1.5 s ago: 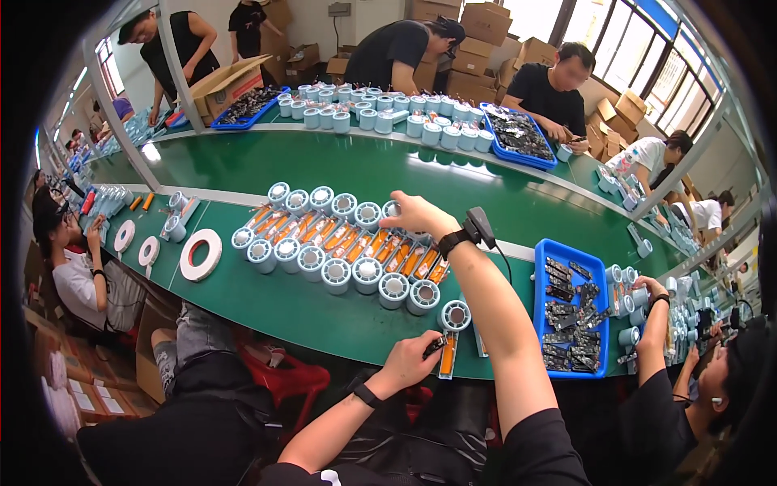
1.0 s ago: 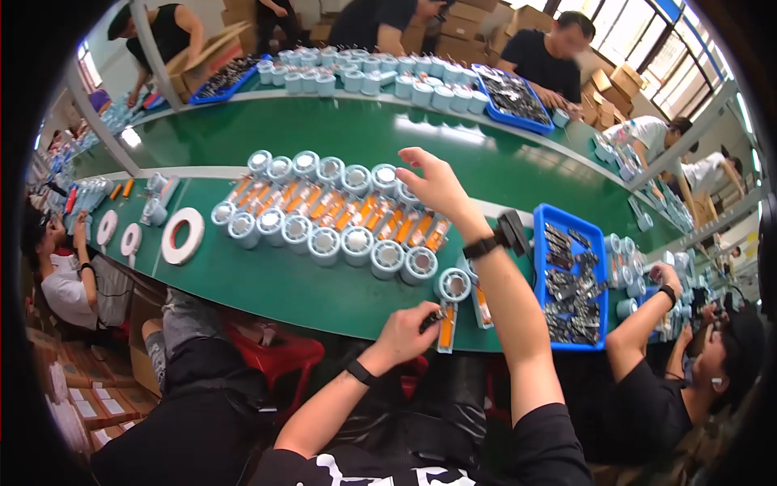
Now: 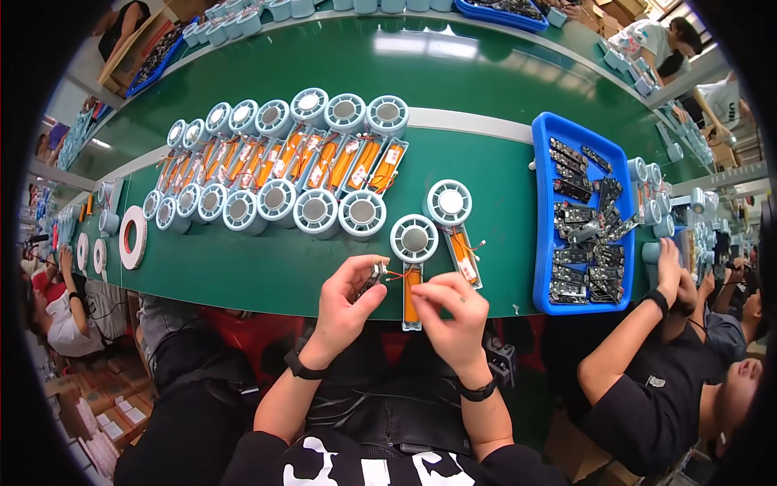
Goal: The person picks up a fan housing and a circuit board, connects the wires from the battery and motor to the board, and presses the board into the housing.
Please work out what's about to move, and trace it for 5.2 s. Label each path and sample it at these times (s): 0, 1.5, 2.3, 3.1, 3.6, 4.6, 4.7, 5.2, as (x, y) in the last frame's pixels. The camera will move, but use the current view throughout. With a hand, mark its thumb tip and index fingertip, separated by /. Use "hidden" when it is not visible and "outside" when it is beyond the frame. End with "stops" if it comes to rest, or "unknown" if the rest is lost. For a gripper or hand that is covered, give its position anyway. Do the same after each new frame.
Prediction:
black circuit board: (371, 278) (434, 297) (432, 298) (437, 298) (448, 280) (451, 307) (452, 306) (450, 294)
left hand: (382, 291)/(383, 262) (420, 299)/(419, 289) (419, 300)/(415, 291) (425, 301)/(424, 285) (389, 300)/(387, 282) (426, 295)/(427, 287) (426, 295)/(427, 288) (432, 292)/(429, 287)
right hand: (414, 298)/(417, 288) (433, 315)/(437, 284) (428, 311)/(431, 288) (438, 304)/(434, 287) (445, 287)/(444, 265) (439, 307)/(448, 293) stops

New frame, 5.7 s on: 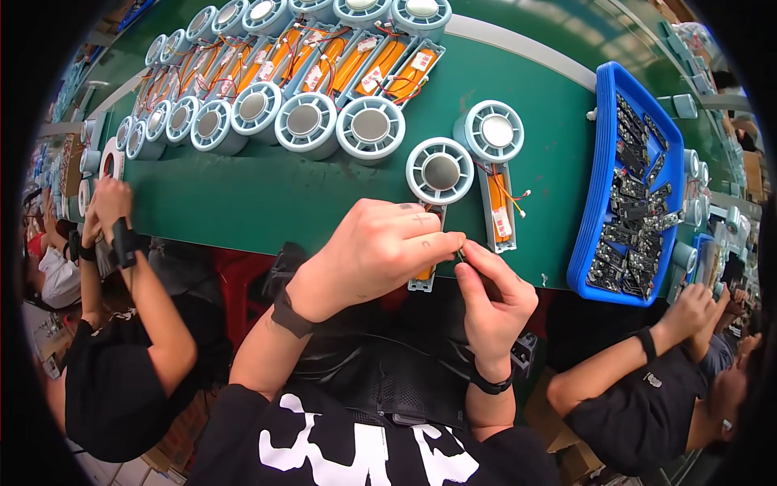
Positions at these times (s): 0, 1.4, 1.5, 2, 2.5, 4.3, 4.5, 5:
black circuit board: (463, 258) (457, 224) (456, 223) (449, 234) (454, 250) (441, 224) (445, 225) (473, 242)
left hand: (445, 254)/(450, 239) (425, 222)/(428, 211) (426, 220)/(431, 209) (421, 217)/(425, 204) (411, 219)/(421, 202) (396, 240)/(423, 204) (401, 244)/(429, 206) (389, 233)/(431, 201)
right hand: (458, 267)/(466, 244) (461, 234)/(461, 214) (461, 232)/(460, 212) (441, 241)/(453, 225) (438, 245)/(454, 230) (456, 247)/(448, 231) (463, 251)/(452, 234) (467, 248)/(460, 222)

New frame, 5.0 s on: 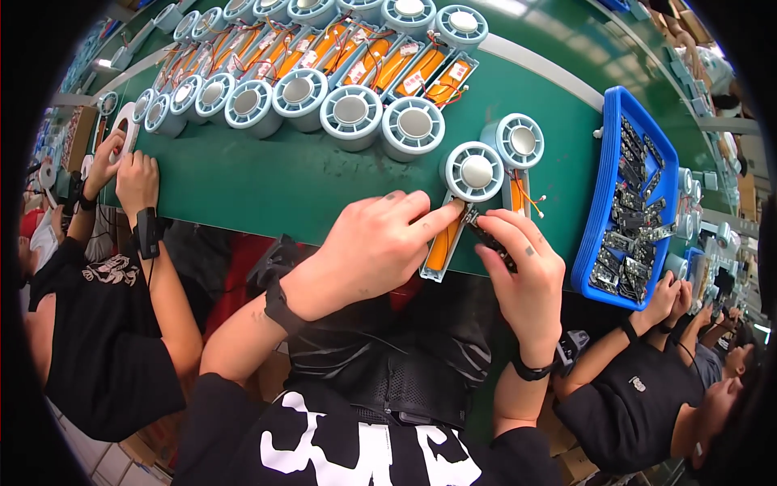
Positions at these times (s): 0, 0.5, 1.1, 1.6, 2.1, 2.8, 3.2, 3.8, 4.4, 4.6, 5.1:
light blue fan housing with orange battery: (461, 199) (464, 199) (468, 198) (465, 195) (476, 200) (591, 36) (597, 46) stops
light blue fan housing with orange battery: (518, 169) (518, 169) (518, 169) (518, 169) (518, 169) (518, 169) (518, 169) (500, 173) (496, 172) (494, 191) (501, 200)
black circuit board: (489, 239) (475, 236) (470, 239) (465, 212) (480, 214) (591, 46) (598, 61) stops
black circuit board: hidden hidden hidden hidden hidden hidden hidden hidden (632, 225) (638, 257) (455, 279)
left hand: (412, 227)/(455, 198) (413, 236)/(444, 215) (417, 240)/(437, 220) (424, 225)/(432, 211) (419, 229)/(426, 222) (435, 245)/(439, 239) (437, 245)/(439, 237) (415, 207)/(417, 207) (474, 225)/(463, 188) (465, 242)/(455, 215) (452, 300)/(470, 261)
right hand: (485, 244)/(483, 219) (460, 231)/(473, 208) (458, 227)/(469, 211) (454, 217)/(477, 196) (458, 230)/(466, 217) (579, 42)/(605, 53) (589, 39)/(605, 34) (502, 155)/(527, 126) (630, 227)/(642, 220) (630, 262)/(642, 257) (471, 285)/(480, 270)

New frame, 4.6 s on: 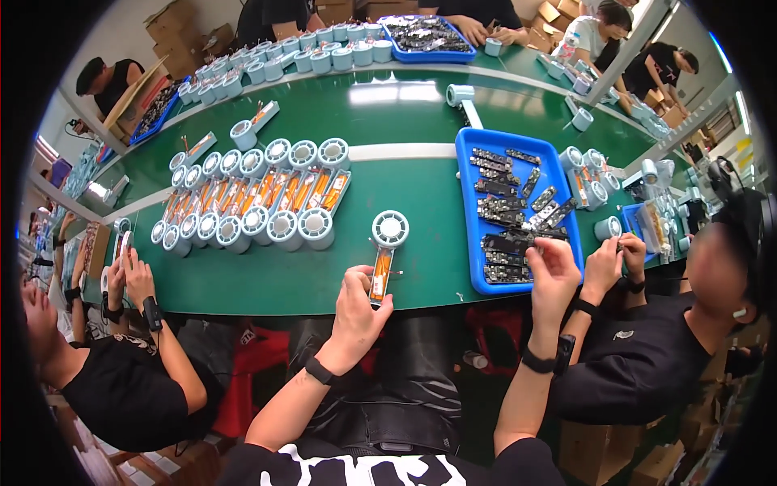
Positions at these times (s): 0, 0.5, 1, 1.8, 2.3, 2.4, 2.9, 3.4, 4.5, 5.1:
black circuit board: (532, 243) (376, 316) (360, 276) (361, 272) (365, 277) (365, 277) (353, 282) (357, 275) (365, 271) (374, 278)
left hand: (388, 295)/(369, 277) (383, 334)/(378, 298) (369, 285)/(368, 256) (359, 272)/(369, 254) (364, 284)/(372, 259) (363, 284)/(371, 260) (362, 281)/(366, 267) (356, 274)/(364, 262) (360, 273)/(361, 267) (365, 275)/(370, 274)
right hand: (527, 251)/(536, 241) (388, 316)/(388, 303) (399, 261)/(406, 260) (388, 275)/(389, 261) (376, 281)/(376, 270) (374, 280)/(374, 270) (377, 273)/(379, 264) (374, 274)/(376, 265) (375, 275)/(374, 264) (378, 279)/(383, 268)

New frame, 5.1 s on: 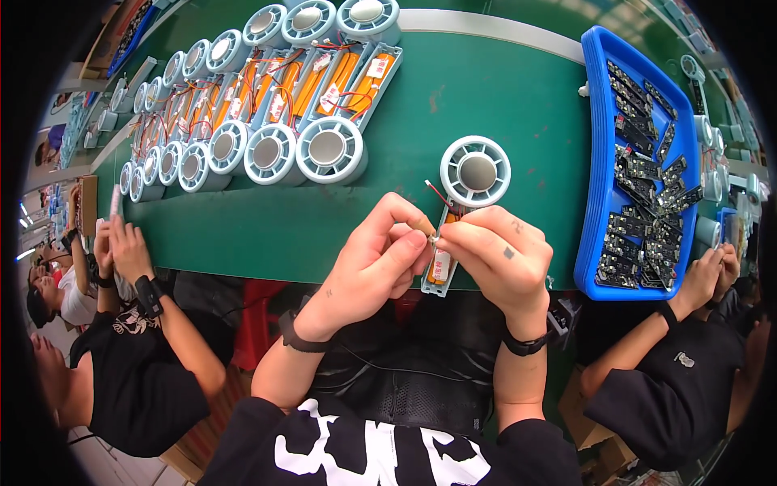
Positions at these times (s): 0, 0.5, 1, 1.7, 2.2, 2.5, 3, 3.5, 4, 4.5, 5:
black circuit board: (431, 239) (434, 234) (434, 234) (447, 246) (450, 250) (450, 254) (448, 256) (441, 252) (436, 248) (411, 255) (414, 251)
left hand: (417, 235)/(424, 230) (417, 228)/(422, 227) (421, 226)/(424, 228) (435, 244)/(429, 242) (439, 247)/(433, 248) (444, 254)/(437, 246) (440, 253)/(436, 245) (451, 255)/(450, 257) (431, 252)/(425, 243) (410, 236)/(407, 212) (412, 237)/(406, 208)
right hand: (438, 242)/(450, 230) (439, 235)/(453, 231) (436, 237)/(449, 233) (438, 252)/(458, 234) (441, 260)/(457, 234) (444, 265)/(457, 240) (439, 267)/(459, 240) (444, 257)/(463, 240) (449, 245)/(461, 243) (471, 210)/(478, 207) (465, 220)/(471, 203)

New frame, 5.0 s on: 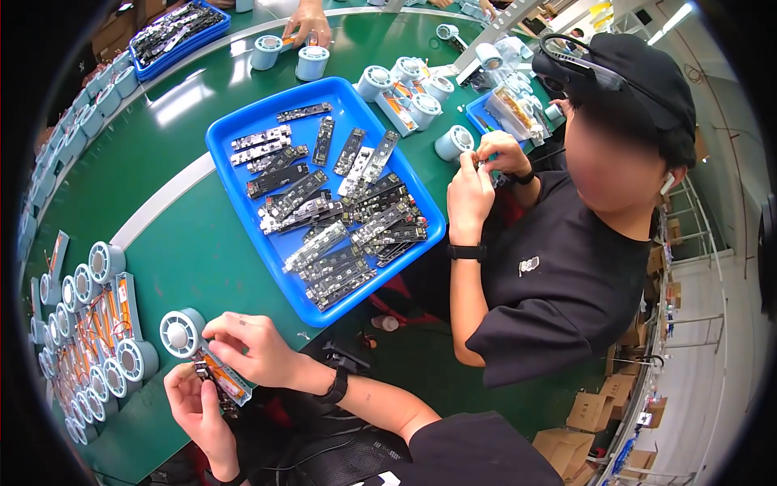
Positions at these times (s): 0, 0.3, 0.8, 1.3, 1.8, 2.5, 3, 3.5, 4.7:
black circuit board: (214, 386) (224, 386) (267, 338) (260, 333) (255, 334) (255, 349) (255, 356) (255, 356) (255, 363)
left hand: (205, 379)/(189, 365) (216, 381)/(194, 366) (228, 384)/(220, 389) (229, 387)/(218, 392) (232, 367)/(221, 363) (232, 368)/(217, 360) (238, 367)/(226, 358) (243, 367)/(227, 356) (241, 371)/(234, 362)
right hand: (215, 348)/(209, 337) (226, 378)/(209, 357) (259, 318)/(245, 312) (251, 355)/(236, 318) (244, 351)/(231, 318) (250, 363)/(243, 329) (255, 369)/(245, 345) (257, 362)/(241, 342) (256, 366)/(241, 352)

